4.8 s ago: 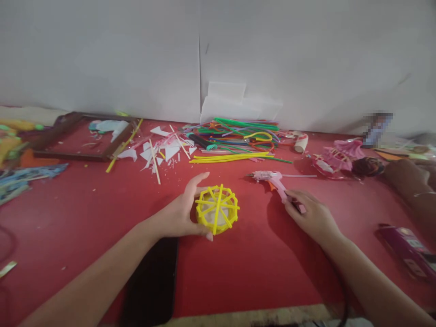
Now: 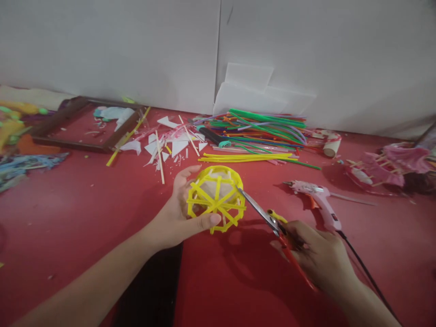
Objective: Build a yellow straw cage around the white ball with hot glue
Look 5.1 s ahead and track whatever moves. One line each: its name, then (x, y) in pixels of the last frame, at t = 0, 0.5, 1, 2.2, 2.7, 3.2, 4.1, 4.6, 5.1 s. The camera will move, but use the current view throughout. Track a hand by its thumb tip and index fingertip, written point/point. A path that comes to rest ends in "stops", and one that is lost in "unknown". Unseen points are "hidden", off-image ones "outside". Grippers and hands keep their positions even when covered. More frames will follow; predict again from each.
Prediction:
scissors with red and yellow handles: (275, 226) (276, 229) (280, 224) (281, 226) (281, 232) (282, 223) (279, 227) (282, 230) (287, 227)
left hand: (220, 214)/(201, 171) (222, 214)/(204, 176) (222, 214)/(204, 175) (223, 216)/(206, 170) (215, 211)/(208, 177) (218, 205)/(204, 174) (222, 216)/(206, 173) (225, 220)/(208, 174) (223, 220)/(206, 165)
right hand: (275, 240)/(285, 240) (275, 248)/(281, 240) (278, 236)/(285, 229) (278, 233)/(284, 236) (279, 239)/(286, 243) (276, 236)/(285, 232) (275, 238)/(288, 238) (277, 242)/(289, 242) (280, 237)/(294, 239)

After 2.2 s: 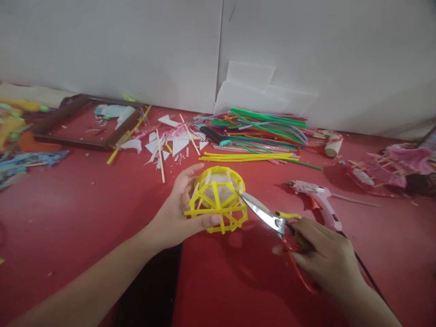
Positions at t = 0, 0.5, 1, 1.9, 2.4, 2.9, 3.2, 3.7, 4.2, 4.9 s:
left hand: (224, 216)/(207, 169) (216, 210)/(209, 176) (218, 204)/(204, 173) (222, 215)/(207, 172) (225, 219)/(208, 173) (223, 219)/(207, 164) (223, 218)/(207, 168) (222, 217)/(211, 170) (223, 221)/(205, 169) (222, 214)/(207, 168)
right hand: (279, 233)/(284, 236) (280, 239)/(287, 243) (276, 236)/(286, 232) (276, 238)/(288, 238) (277, 242)/(290, 242) (281, 237)/(294, 240) (281, 239)/(292, 240) (282, 238)/(296, 243) (283, 239)/(296, 244) (289, 234)/(297, 242)

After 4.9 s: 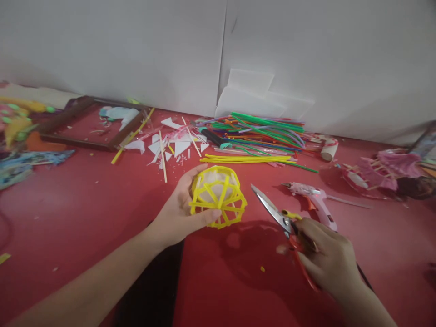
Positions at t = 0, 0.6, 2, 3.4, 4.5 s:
right hand: (285, 233)/(293, 241) (283, 236)/(287, 240) (276, 238)/(297, 255) (284, 237)/(288, 243) (281, 235)/(284, 235)

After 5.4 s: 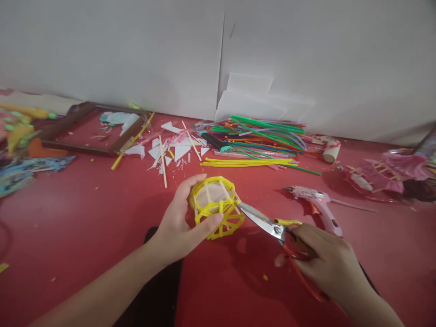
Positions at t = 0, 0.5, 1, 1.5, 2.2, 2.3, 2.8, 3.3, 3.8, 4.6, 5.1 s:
yellow straw cage with white ball: (217, 207) (220, 202) (219, 204) (220, 206) (218, 202) (218, 202) (217, 203) (221, 207) (223, 205) (221, 197) (240, 234)
scissors with red and yellow handles: (281, 233) (283, 236) (283, 237) (284, 234) (284, 236) (284, 237) (291, 238) (288, 226) (282, 211) stops
left hand: (217, 213)/(203, 179) (230, 224)/(206, 177) (227, 222)/(208, 179) (228, 224)/(214, 174) (227, 221)/(206, 174) (227, 221)/(206, 175) (225, 220)/(206, 175) (221, 210)/(210, 187) (230, 229)/(209, 178) (224, 220)/(202, 177) (235, 260)/(231, 203)
right hand: (294, 245)/(289, 245) (288, 247)/(295, 255) (286, 244)/(300, 261) (291, 245)/(289, 245) (290, 242)/(293, 251) (289, 245)/(292, 255) (297, 240)/(301, 255) (286, 232)/(294, 238) (284, 226)/(287, 216) (268, 267)/(268, 281) (216, 154)/(211, 146)

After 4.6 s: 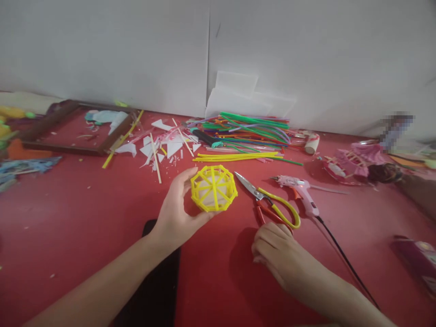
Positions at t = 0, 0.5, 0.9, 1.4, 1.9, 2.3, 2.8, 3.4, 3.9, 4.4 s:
yellow straw cage with white ball: (214, 189) (232, 220) (239, 223) (238, 223) (235, 216) stops
left hand: (217, 208)/(195, 171) (228, 242)/(223, 192) (231, 254)/(224, 195) (224, 227)/(228, 195) (220, 220)/(226, 192) (206, 203)/(207, 211) (214, 203)/(208, 219) (216, 209)/(210, 219) (223, 223)/(219, 189) (232, 249)/(219, 186)
right hand: (258, 248)/(258, 260) (207, 150)/(203, 143) (256, 193)/(247, 190) (250, 246)/(253, 203) (259, 226)/(254, 199) (260, 209)/(261, 222) (254, 213)/(258, 231) (257, 208)/(258, 224) (243, 234)/(252, 202) (308, 201)/(312, 202)

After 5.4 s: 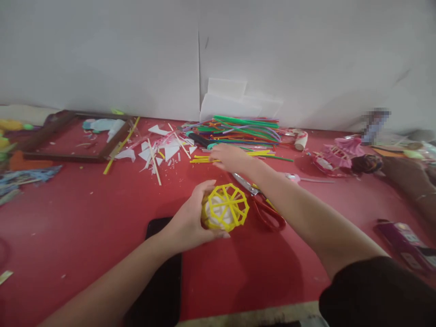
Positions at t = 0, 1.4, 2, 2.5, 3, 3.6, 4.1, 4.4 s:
long yellow straw: (208, 161) (247, 208) (249, 217) (260, 221) (257, 229) (251, 217) (248, 213) (248, 213)
left hand: (228, 233)/(214, 183) (233, 218)/(224, 189) (236, 225)/(220, 186) (233, 227)/(227, 191) (231, 233)/(222, 187) (236, 227)/(214, 189) (234, 223)/(211, 195) (224, 212)/(212, 206)
right hand: (216, 162)/(213, 163) (257, 213)/(249, 210) (253, 218)/(246, 215) (251, 226)/(243, 225) (256, 230)/(252, 223) (256, 220)/(246, 218) (252, 215)/(242, 211) (250, 214)/(242, 210)

